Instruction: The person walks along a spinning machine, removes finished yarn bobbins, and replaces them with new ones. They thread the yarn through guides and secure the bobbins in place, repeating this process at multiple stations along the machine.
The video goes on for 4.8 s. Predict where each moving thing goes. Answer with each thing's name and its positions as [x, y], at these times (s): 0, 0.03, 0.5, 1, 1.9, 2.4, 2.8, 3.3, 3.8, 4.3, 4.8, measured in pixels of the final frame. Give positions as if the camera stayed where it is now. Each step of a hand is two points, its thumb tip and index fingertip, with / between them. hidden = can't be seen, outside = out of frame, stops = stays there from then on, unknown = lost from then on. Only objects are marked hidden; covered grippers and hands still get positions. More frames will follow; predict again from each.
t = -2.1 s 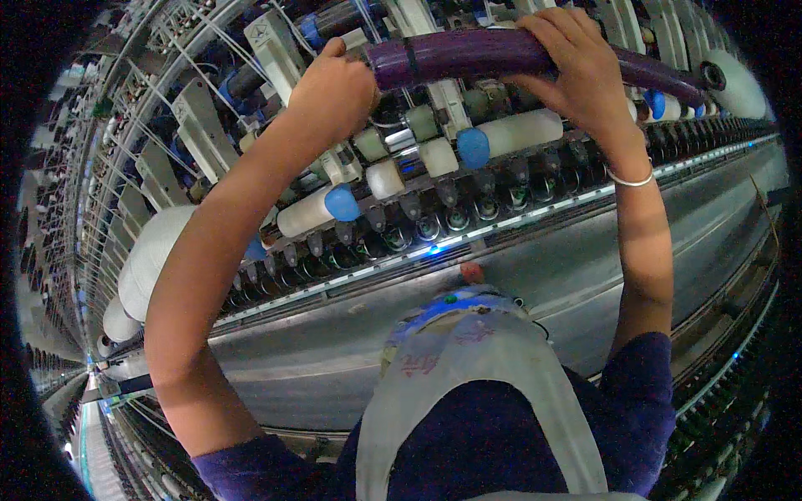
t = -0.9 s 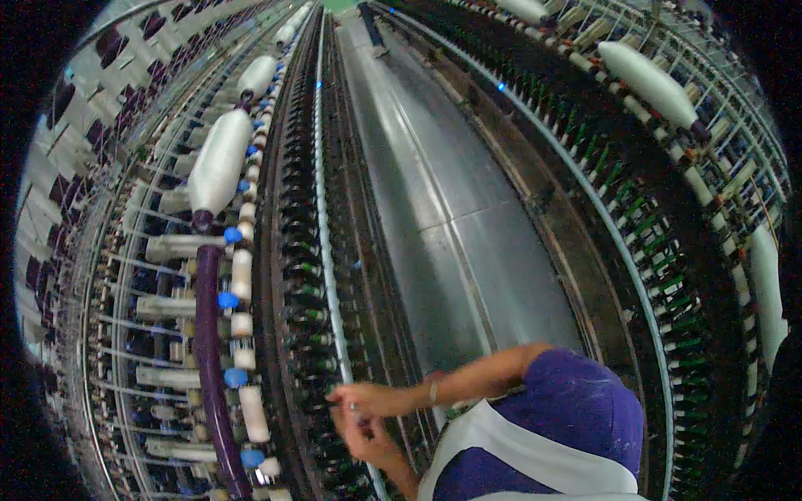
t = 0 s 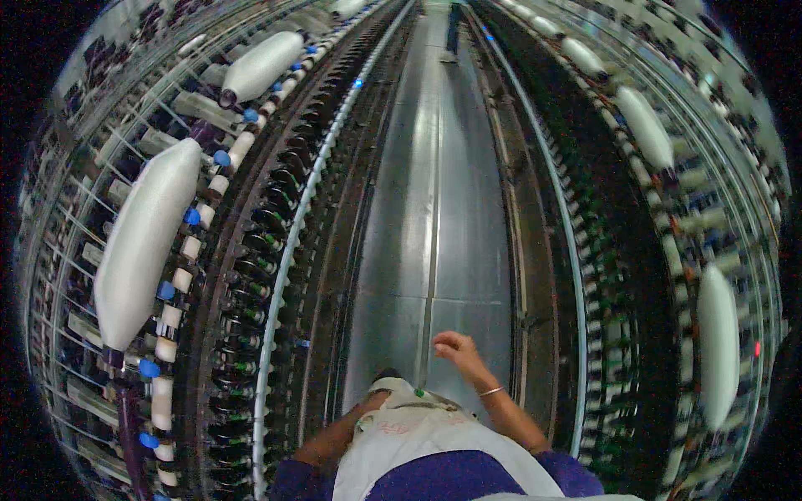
left hand: [399, 402]/[402, 412] [400, 394]/[404, 405] [431, 228]/[431, 222] [430, 138]/[432, 134] [275, 35]/[270, 34] [258, 41]/[253, 42] [277, 13]/[273, 12] [317, 3]/[314, 4] [309, 12]/[304, 13] outside outside
right hand: [434, 347]/[431, 343] [429, 342]/[426, 339] [450, 255]/[449, 245] [484, 172]/[484, 172] [326, 41]/[317, 39] [314, 53]/[306, 54] [352, 47]/[348, 44] [374, 30]/[371, 30] [352, 16]/[347, 14] [336, 27]/[333, 28] [367, 19]/[366, 15]

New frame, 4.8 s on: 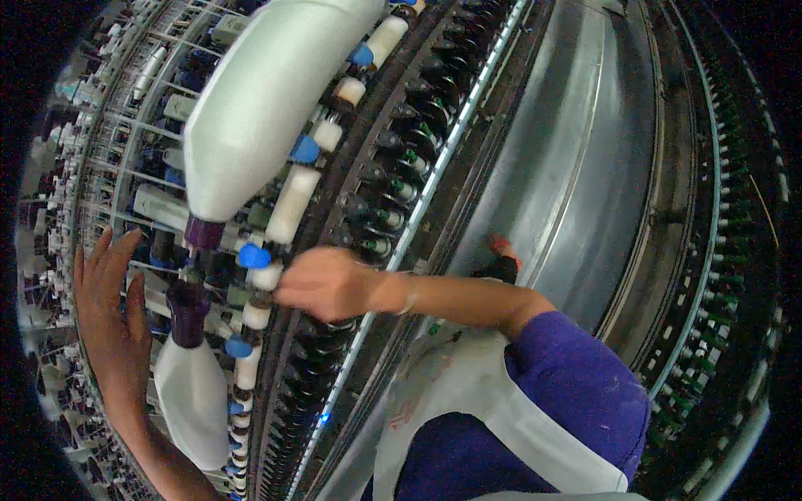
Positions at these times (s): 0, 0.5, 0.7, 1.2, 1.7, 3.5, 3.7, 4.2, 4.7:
full white yarn bobbin: [192, 398] [192, 398] [192, 398] [192, 398] [267, 92] [396, 61] [451, 122] hidden hidden
left hand: [124, 274]/[129, 233] [235, 23]/[236, 13] [240, 50]/[237, 51] [218, 55]/[219, 23] [266, 130]/[226, 33] [404, 25]/outside [446, 25]/outside [542, 371]/[546, 354] [544, 403]/[541, 391]
right hand: [304, 287]/[289, 283] [485, 179]/[483, 176] [537, 216]/[527, 213] [494, 185]/[480, 181] [419, 60]/[400, 58] [439, 107]/[419, 92] [479, 209]/[462, 211] [468, 287]/[462, 294] [488, 395]/[483, 400]

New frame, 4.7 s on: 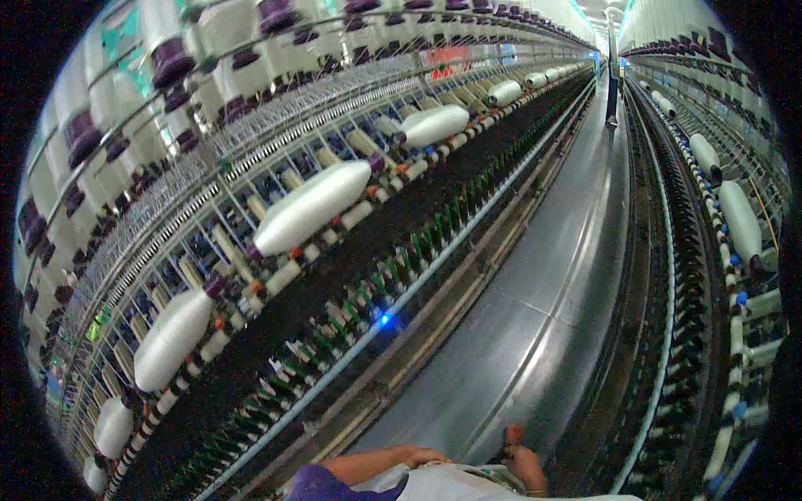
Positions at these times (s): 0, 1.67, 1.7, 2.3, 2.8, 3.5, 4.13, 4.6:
full white yarn bobbin: [311, 207] [311, 207] [311, 207] [430, 141] [439, 127] [439, 127] [439, 127] [426, 150]
empty purple bobbin tube: hidden hidden hidden hidden hidden hidden [397, 81] [489, 118]
left hand: [446, 464]/[448, 467] [389, 83]/[375, 71] [389, 83]/[374, 70] [421, 127]/[414, 117] [426, 142]/[423, 125] [423, 104]/[419, 90] [408, 88]/[393, 75] [438, 146]/[428, 148]
right hand: [503, 464]/[508, 456] [432, 113]/[427, 108] [431, 115]/[425, 109] [454, 135]/[429, 114] [397, 119]/[387, 117] [362, 97]/[357, 97] [404, 87]/[399, 91] [525, 160]/[515, 150]

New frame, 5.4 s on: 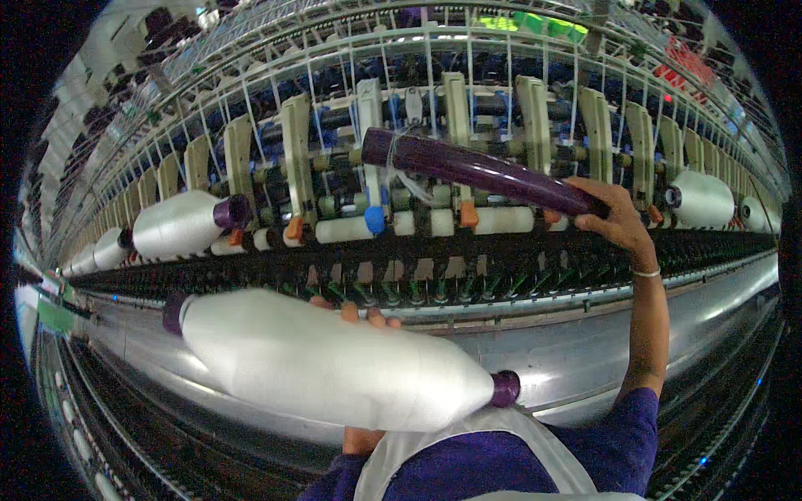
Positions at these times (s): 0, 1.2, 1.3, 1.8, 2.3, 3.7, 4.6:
full white yarn bobbin: [336, 361] [360, 429] [357, 425] [437, 215] [453, 123] outside outside
empty purple bobbin tube: [482, 173] [522, 193] stops
left hand: [307, 346]/[339, 285] [338, 324]/[353, 337] [338, 310]/[358, 326] [383, 365]/[386, 374] [335, 157]/[366, 113] [324, 113]/[337, 64] unknown
right hand: [578, 225]/[569, 181] [530, 346]/[513, 258] [495, 425]/[458, 365] [445, 385]/[448, 337] [456, 284]/[454, 260] outside outside

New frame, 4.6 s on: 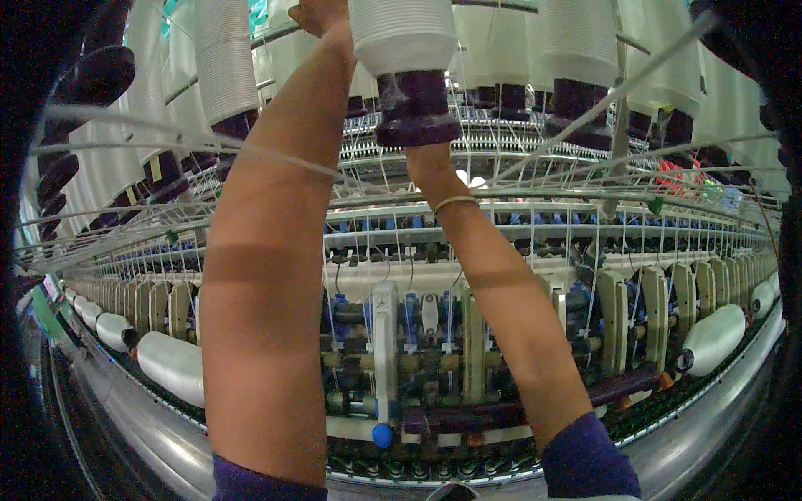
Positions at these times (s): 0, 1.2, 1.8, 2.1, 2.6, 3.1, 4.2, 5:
left hand: outside [373, 279]/[375, 270] [385, 234]/[383, 216] [383, 248]/[379, 239] [400, 288]/[426, 262] [397, 314]/[404, 309] [409, 311]/[397, 314] [401, 317]/[396, 309]
right hand: [402, 119]/[412, 92] [417, 199]/[427, 166] [381, 246]/[381, 251] [412, 240]/[409, 211] [420, 303]/[418, 268] [425, 340]/[419, 336] [450, 400]/[457, 392] [450, 400]/[456, 388]

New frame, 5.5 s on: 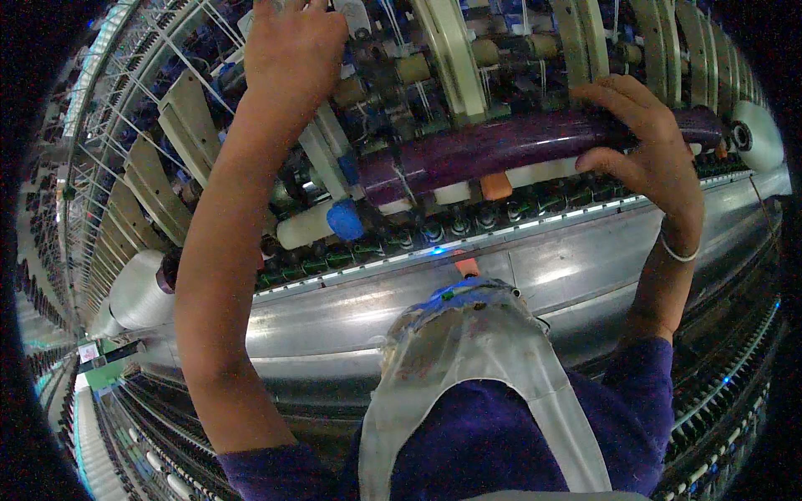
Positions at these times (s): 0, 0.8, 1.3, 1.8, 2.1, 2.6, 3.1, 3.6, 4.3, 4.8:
empty purple bobbin tube: [545, 138] [624, 59] [626, 68] [614, 68] [626, 87] [633, 156] stops
full white yarn bobbin: [142, 291] [142, 291] [142, 291] [142, 291] [142, 291] [142, 291] [142, 291] [163, 301] [126, 235] [120, 259]
left hand: [316, 58]/[306, 47] [385, 117]/[381, 124] [363, 104]/[359, 112] [405, 121]/[405, 126] [441, 173]/[436, 125] [413, 382]/[392, 364] [356, 429]/[350, 425] [273, 376]/[243, 363] [125, 264]/[82, 253] [129, 266]/[84, 252]
right hand: [584, 168]/[584, 88] [622, 78]/[653, 54] [622, 90]/[661, 67] [632, 103]/[660, 80] [641, 114]/[665, 90] [487, 275]/[474, 259] [358, 448]/[338, 445] [212, 284]/[164, 264] [182, 267]/[183, 264] [189, 237]/[189, 235]

